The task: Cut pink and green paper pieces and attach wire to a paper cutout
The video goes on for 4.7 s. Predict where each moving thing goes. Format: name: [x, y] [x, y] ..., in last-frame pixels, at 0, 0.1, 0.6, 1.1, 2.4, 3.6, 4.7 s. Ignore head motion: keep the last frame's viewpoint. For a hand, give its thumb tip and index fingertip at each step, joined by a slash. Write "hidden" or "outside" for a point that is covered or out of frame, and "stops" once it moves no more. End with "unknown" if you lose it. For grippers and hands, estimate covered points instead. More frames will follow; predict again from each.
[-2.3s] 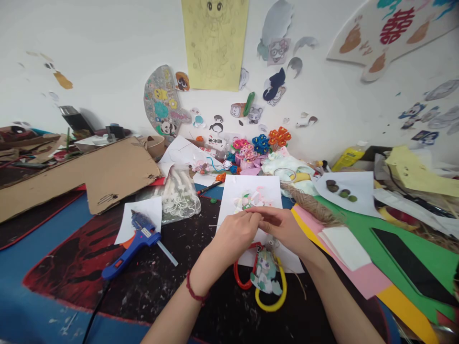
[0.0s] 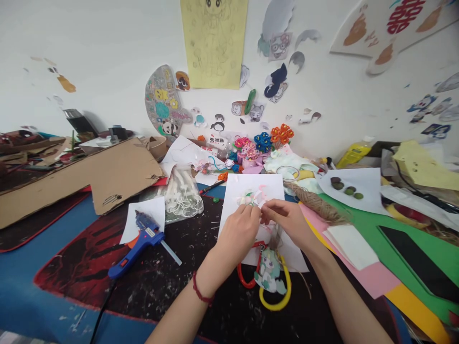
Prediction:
right hand: [263, 208]/[262, 213] [263, 208]/[262, 213] [262, 211]/[261, 219] [263, 210]/[264, 219] [259, 215]/[259, 221] [258, 216]/[260, 224] [280, 207]/[287, 212]

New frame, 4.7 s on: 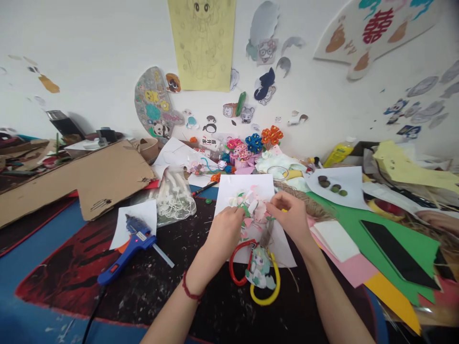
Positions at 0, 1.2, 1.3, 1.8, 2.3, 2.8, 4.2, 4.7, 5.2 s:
scissors with red and yellow handles: [258, 256] [258, 256] [258, 256] [266, 250] [264, 249] [195, 217] [187, 206] [193, 207] [197, 207]
thin wire: hidden hidden hidden hidden hidden [236, 218] [205, 223] [208, 224] [209, 225]
left hand: [240, 218]/[243, 220] [260, 250]/[264, 249] [268, 258]/[274, 260] [254, 253]/[247, 242] [260, 247]/[257, 258] [195, 222]/[188, 243] [196, 219]/[183, 227] [201, 218]/[186, 227] [203, 220]/[189, 228]
right hand: [269, 206]/[275, 211] [288, 249]/[283, 238] [278, 263]/[271, 251] [285, 254]/[278, 251] [307, 236]/[298, 237] [246, 220]/[236, 220] [213, 228]/[206, 229] stops

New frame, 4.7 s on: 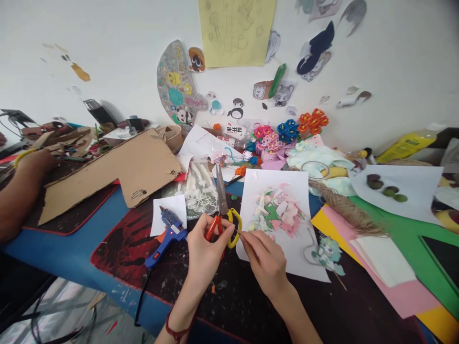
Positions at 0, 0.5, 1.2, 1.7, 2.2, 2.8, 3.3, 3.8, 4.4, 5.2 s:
scissors with red and yellow handles: [224, 213] [227, 212] [234, 216] [224, 213] [225, 212] [231, 217] [230, 217] [231, 217] [236, 225] [228, 217]
thin wire: [239, 232] [240, 232] [238, 239] [243, 249] [243, 247] [237, 241] [236, 241] [237, 241] [260, 278] [254, 274]
left hand: [232, 226]/[217, 234] [233, 227]/[220, 235] [233, 235]/[225, 240] [228, 231]/[214, 234] [229, 231]/[214, 237] [228, 235]/[220, 243] [228, 236]/[221, 244] [227, 235]/[220, 243] [231, 243]/[222, 244] [231, 234]/[216, 238]
right hand: [246, 240]/[238, 234] [243, 238]/[239, 235] [239, 241]/[238, 252] [249, 252]/[247, 261] [251, 253]/[248, 256] [243, 243]/[236, 248] [240, 243]/[236, 248] [246, 247]/[241, 250] [252, 267]/[245, 265] [243, 259]/[244, 263]

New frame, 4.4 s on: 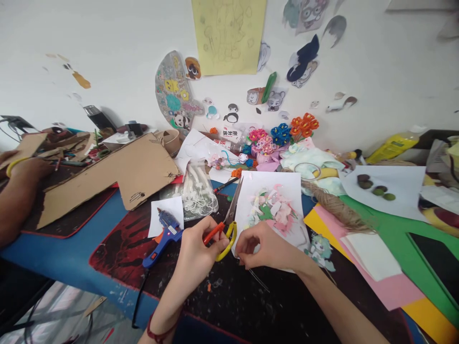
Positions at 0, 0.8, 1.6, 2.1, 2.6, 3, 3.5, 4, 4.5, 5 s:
scissors with red and yellow handles: [228, 223] [221, 215] [221, 221] [221, 222] [217, 221] [213, 214] [215, 217] [194, 206] [208, 212] [203, 212]
thin wire: [252, 273] [247, 270] [229, 242] [227, 242] [239, 256] [237, 259] [236, 258] [224, 244] stops
left hand: [225, 240]/[216, 242] [225, 232]/[210, 236] [223, 237]/[211, 243] [221, 240]/[213, 246] [218, 239]/[205, 243] [216, 233]/[202, 238] [218, 234]/[204, 240] [196, 215]/[193, 228] [206, 222]/[203, 235] [201, 223]/[199, 236]
right hand: [245, 263]/[238, 261] [236, 255]/[237, 260] [229, 245]/[226, 249] [231, 246]/[227, 252] [245, 255]/[241, 260] [244, 265]/[242, 270] [237, 263]/[240, 266] [238, 253]/[237, 263] [239, 256]/[234, 261] [240, 257]/[232, 262]

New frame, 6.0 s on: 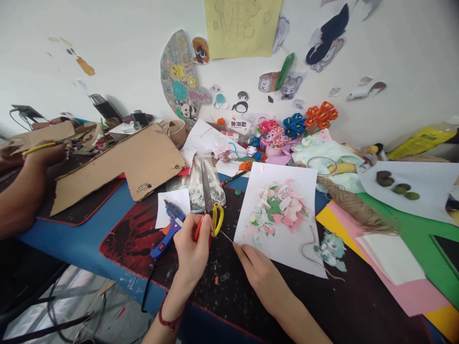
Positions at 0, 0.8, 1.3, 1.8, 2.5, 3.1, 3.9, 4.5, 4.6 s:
scissors with red and yellow handles: [209, 206] [217, 207] [222, 205] [229, 206] [223, 205] [222, 207] [223, 206] [227, 205] [229, 206]
left hand: [207, 218]/[207, 231] [215, 218]/[213, 231] [220, 219]/[217, 232] [227, 219]/[222, 233] [222, 219]/[220, 230] [220, 224]/[219, 233] [222, 222]/[221, 232] [224, 220]/[223, 231] [225, 220]/[224, 232]

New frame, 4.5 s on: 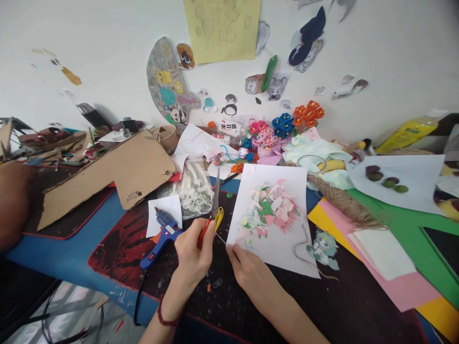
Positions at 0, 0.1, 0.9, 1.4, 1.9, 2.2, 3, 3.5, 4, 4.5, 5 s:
right hand: [237, 257]/[226, 245] [236, 258]/[225, 246] [236, 258]/[226, 246] [235, 258]/[225, 246] [236, 258]/[226, 246] [237, 256]/[226, 242] [236, 254]/[221, 238] stops

